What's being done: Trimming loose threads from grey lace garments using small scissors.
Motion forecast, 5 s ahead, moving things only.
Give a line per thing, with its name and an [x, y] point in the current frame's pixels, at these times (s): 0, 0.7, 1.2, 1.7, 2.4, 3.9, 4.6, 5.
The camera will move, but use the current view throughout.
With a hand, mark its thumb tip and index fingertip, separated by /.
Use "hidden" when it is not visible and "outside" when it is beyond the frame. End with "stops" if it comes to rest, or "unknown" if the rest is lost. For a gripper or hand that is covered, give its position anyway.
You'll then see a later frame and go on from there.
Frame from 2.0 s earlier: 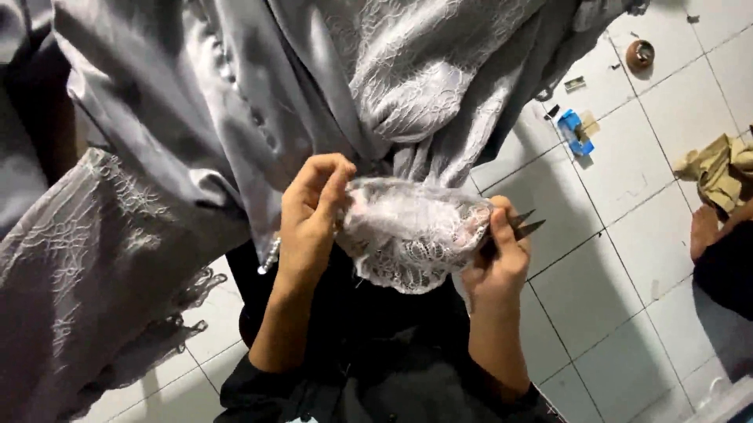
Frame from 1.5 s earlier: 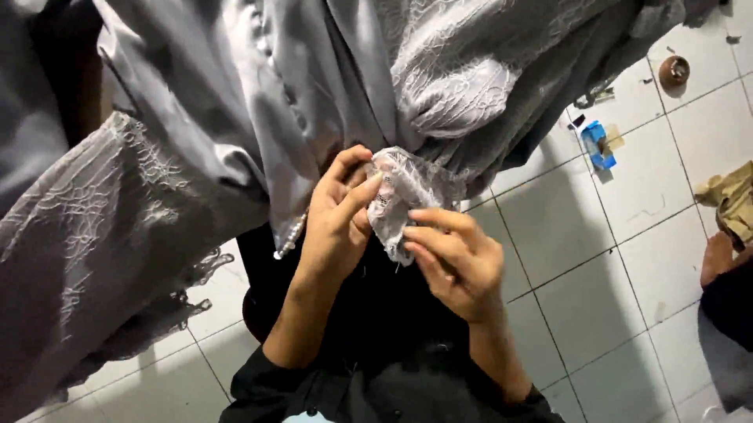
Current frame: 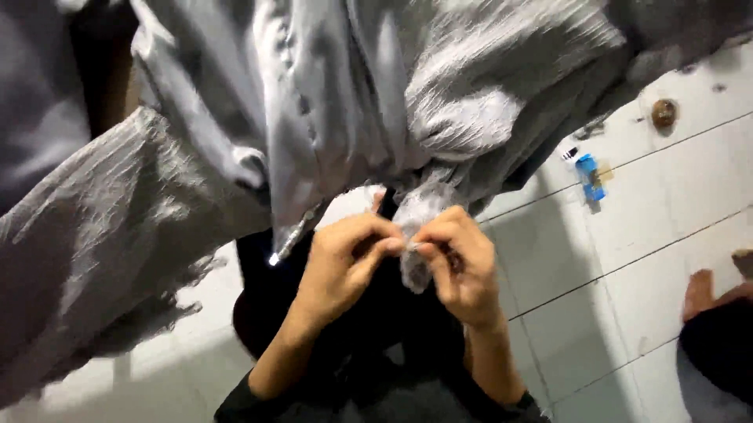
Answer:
grey lace and satin dress: [335, 118] [337, 98] [328, 113] [331, 121] [334, 122] stops
small red-handled thread scissors: hidden hidden [424, 290] [424, 272] [425, 265] [422, 265] [428, 274] [467, 246]
left hand: [404, 239]/[405, 241] [394, 240]/[402, 249] [387, 230]/[401, 233] [399, 238]/[401, 251] [391, 238]/[397, 249] [390, 250]/[389, 269] [382, 243]/[382, 262] [382, 245]/[384, 258]
right hand: [418, 241]/[412, 240] [426, 243]/[446, 234] [427, 280]/[400, 276] [430, 258]/[407, 275] [433, 259]/[412, 278] [427, 256]/[411, 274] [438, 267]/[421, 282] [424, 245]/[422, 231]

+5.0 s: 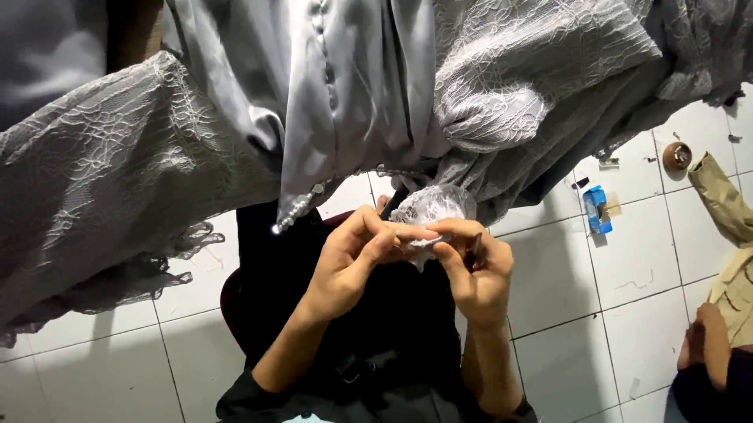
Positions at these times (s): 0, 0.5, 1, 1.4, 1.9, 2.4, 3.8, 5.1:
grey lace and satin dress: [356, 106] [356, 103] [356, 105] [358, 108] [357, 108] [357, 109] [359, 110] [328, 72]
small red-handled thread scissors: [475, 248] [480, 245] [468, 251] [476, 246] [477, 246] [439, 275] [409, 253] hidden
left hand: [389, 233]/[389, 247] [388, 269]/[397, 266] [425, 248]/[424, 236] [382, 220]/[389, 222] [386, 233]/[388, 232] [377, 233]/[376, 234] [359, 226]/[369, 212] outside
right hand: [431, 242]/[431, 228] [441, 230]/[436, 236] [430, 236]/[425, 243] [448, 235]/[434, 244] [447, 236]/[434, 244] [404, 270]/[420, 246] [414, 251]/[396, 264] [629, 181]/[664, 149]

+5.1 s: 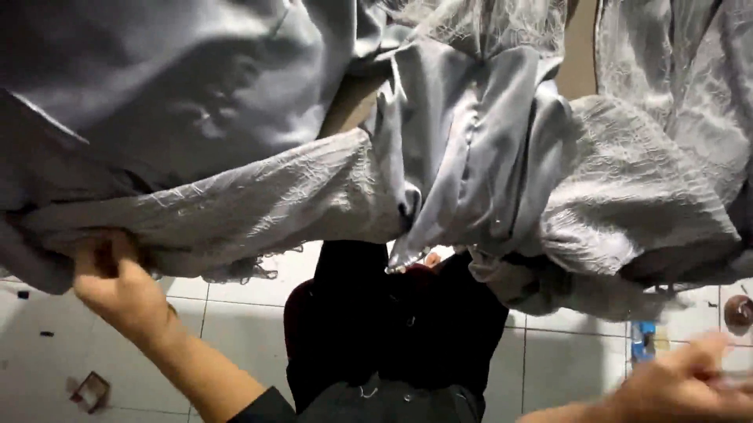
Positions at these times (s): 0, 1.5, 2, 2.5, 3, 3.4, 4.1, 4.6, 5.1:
grey lace and satin dress: [459, 159] [472, 147] [470, 143] [472, 140] [470, 141] [469, 145] [468, 148] [471, 144] [473, 142]
small red-handled thread scissors: hidden [590, 265] hidden hidden hidden hidden [565, 259] [498, 266] [486, 265]
left hand: [111, 240]/[100, 224] [454, 228]/[448, 221] [459, 218]/[444, 162] [506, 237]/[510, 217] [517, 268]/[517, 272] [523, 261]/[493, 221] [477, 215]/[466, 220] [467, 219]/[460, 222] [474, 239]/[466, 238]
right hand: [700, 328]/[736, 313] [566, 256]/[546, 267] [510, 254]/[516, 238] [497, 269]/[509, 245] [475, 265]/[490, 236] [473, 251]/[482, 244] [524, 264]/[565, 221] [510, 280]/[472, 285] [500, 271]/[466, 279]

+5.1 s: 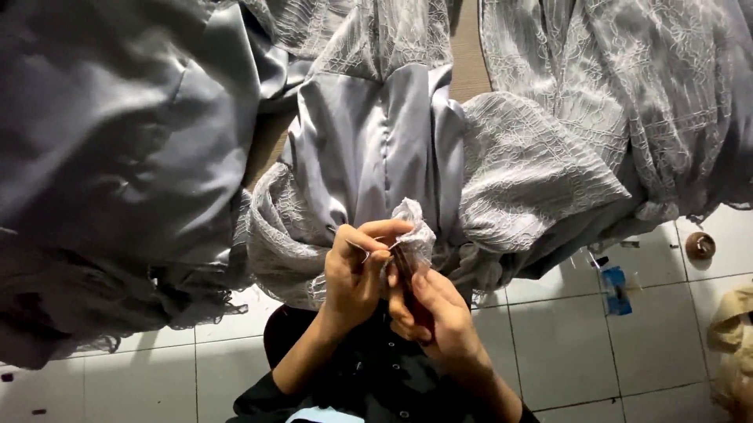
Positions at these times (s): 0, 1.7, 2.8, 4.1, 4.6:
grey lace and satin dress: [386, 159] [379, 161] [393, 189] [324, 247] [418, 249]
small red-handled thread scissors: [405, 270] hidden hidden hidden [610, 220]
right hand: [416, 274]/[391, 286] [523, 190]/[538, 170] [447, 208]/[464, 176] [365, 183]/[366, 159] [598, 216]/[599, 207]

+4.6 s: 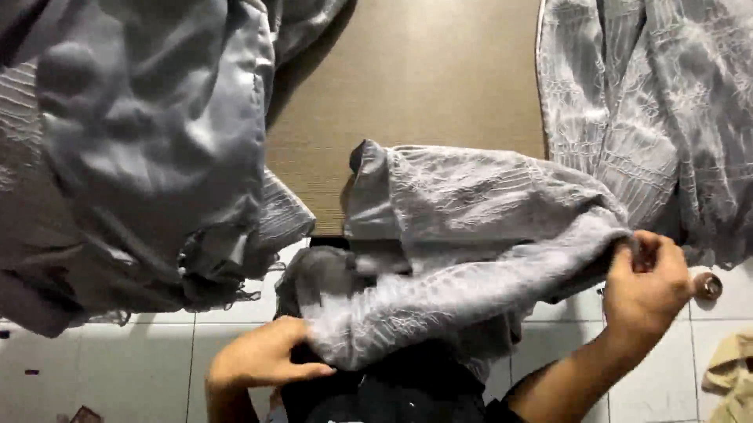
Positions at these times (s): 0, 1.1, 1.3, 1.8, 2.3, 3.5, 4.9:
grey lace and satin dress: [441, 258] [446, 255] [442, 252] [436, 240] [433, 241] stops
small red-handled thread scissors: [641, 254] [482, 192] [501, 183] [507, 169] [487, 165] [417, 161] [439, 164]
left hand: [329, 368]/[319, 357] [423, 170]/[454, 162] [407, 125]/[418, 116] [404, 139]/[405, 157] [410, 139]/[423, 148] [405, 121]/[403, 125] [409, 154]/[421, 147]
right hand: [629, 248]/[631, 239] [440, 180]/[444, 167] [469, 166]/[454, 163] [479, 160]/[467, 168] [465, 160]/[478, 154] [405, 160]/[412, 156] [423, 164]/[432, 161]

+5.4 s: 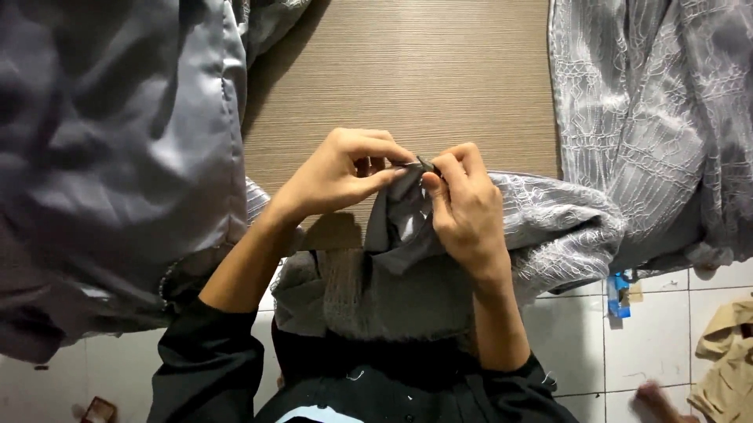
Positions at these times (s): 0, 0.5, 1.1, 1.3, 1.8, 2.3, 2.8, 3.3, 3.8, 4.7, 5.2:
small red-handled thread scissors: [432, 172] [457, 187] [468, 193] [472, 186] [433, 185] [464, 176] [472, 194] [471, 203] [506, 199] [480, 195] [456, 207]
left hand: [403, 173]/[417, 166] [408, 161]/[414, 165] [412, 186]/[422, 136] [410, 182]/[421, 134] [409, 189]/[422, 141] [409, 179]/[418, 145] [408, 181]/[413, 170] [407, 188]/[411, 181] [407, 187]/[411, 178] [405, 188]/[410, 179] [403, 182]/[412, 182]
right hand: [425, 170]/[428, 176] [416, 185]/[423, 162] [438, 184]/[444, 175] [443, 183]/[468, 172] [421, 187]/[430, 194] [455, 174]/[452, 185] [431, 192]/[447, 178] [427, 180]/[431, 183] [471, 178]/[468, 181] [447, 176]/[448, 183] [443, 208]/[455, 206]

